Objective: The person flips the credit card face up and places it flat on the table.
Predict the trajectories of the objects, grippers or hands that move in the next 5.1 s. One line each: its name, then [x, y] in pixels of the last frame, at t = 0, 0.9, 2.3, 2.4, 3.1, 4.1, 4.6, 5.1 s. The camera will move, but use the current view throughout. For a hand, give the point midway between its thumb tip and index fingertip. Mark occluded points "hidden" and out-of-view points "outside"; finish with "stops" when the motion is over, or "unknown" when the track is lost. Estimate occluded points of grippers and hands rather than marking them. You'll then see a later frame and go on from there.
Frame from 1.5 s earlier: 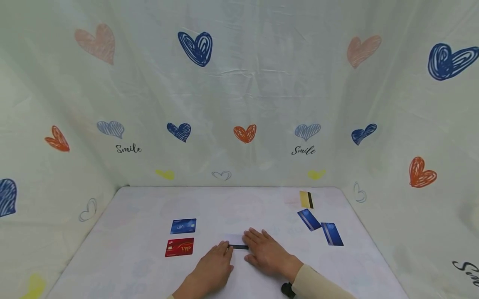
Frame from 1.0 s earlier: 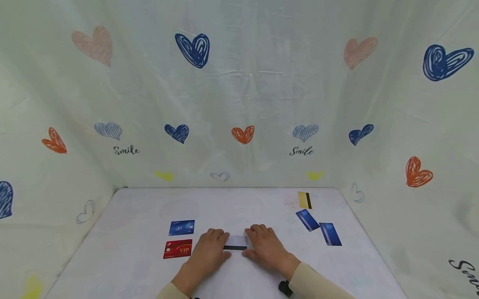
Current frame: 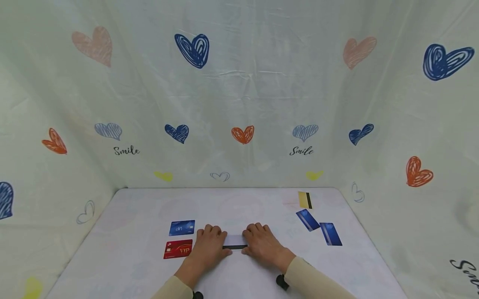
left hand: [227, 247] [226, 247] [233, 238] [234, 240] [237, 243] [228, 242] stops

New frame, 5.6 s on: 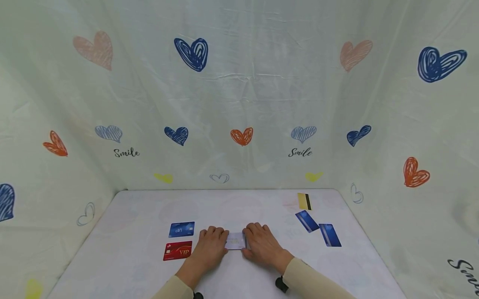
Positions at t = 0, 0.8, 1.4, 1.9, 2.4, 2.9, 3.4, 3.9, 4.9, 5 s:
silver credit card: [236, 241] [232, 240] [226, 235] [220, 229] stops
left hand: [226, 245] [228, 261] [223, 259] [218, 252] stops
right hand: [241, 243] [239, 258] [232, 254] [224, 246] unknown

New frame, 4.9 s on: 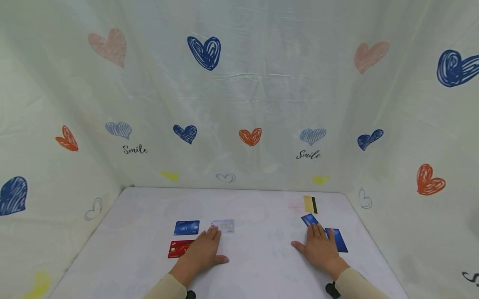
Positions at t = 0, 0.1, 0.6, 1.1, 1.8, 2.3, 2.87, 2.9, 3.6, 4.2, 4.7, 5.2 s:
blue credit card: [312, 223] [312, 223] [305, 225] [291, 228] [266, 235] [250, 247] [244, 251] [243, 251] [237, 252] stops
right hand: [301, 237] [301, 237] [295, 240] [282, 246] [260, 258] [247, 270] [246, 270] [247, 270] [243, 269] [244, 254] stops

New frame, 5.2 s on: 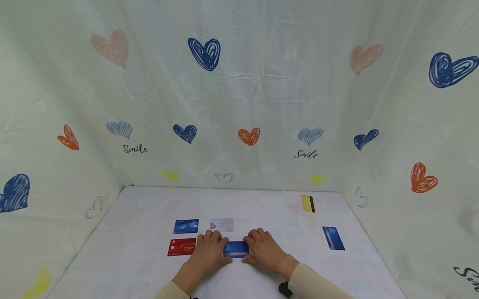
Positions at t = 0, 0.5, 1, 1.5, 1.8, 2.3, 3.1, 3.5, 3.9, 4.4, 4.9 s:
blue credit card: [236, 249] [235, 250] [236, 251] [235, 249] [235, 245] [237, 239] [235, 238] [237, 238] [233, 238] [235, 241] [235, 242]
left hand: [227, 254] [228, 254] [227, 255] [228, 252] [229, 247] [231, 241] [235, 243] [236, 243] [231, 243] stops
right hand: [241, 253] [240, 254] [240, 254] [240, 253] [240, 249] [239, 245] [235, 244] [234, 245] [237, 244] stops

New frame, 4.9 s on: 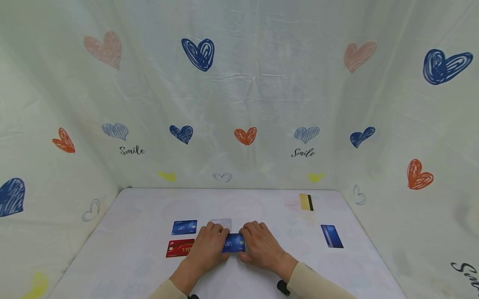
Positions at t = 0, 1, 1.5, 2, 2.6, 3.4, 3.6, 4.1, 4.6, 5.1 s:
blue credit card: [233, 243] [231, 248] [231, 248] [230, 247] [225, 246] [220, 244] stops
left hand: [227, 246] [223, 253] [222, 254] [229, 269] [227, 272] [222, 269] unknown
right hand: [237, 246] [236, 250] [236, 249] [237, 259] [231, 264] [225, 262] unknown

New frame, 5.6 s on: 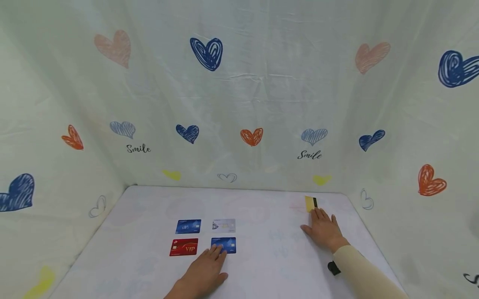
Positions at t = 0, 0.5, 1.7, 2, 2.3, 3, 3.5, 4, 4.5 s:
gold credit card: [311, 204] [311, 205] [263, 233] [257, 243] [257, 252] stops
right hand: [307, 220] [305, 219] [264, 258] [260, 269] [262, 276] [263, 265] [263, 254] stops

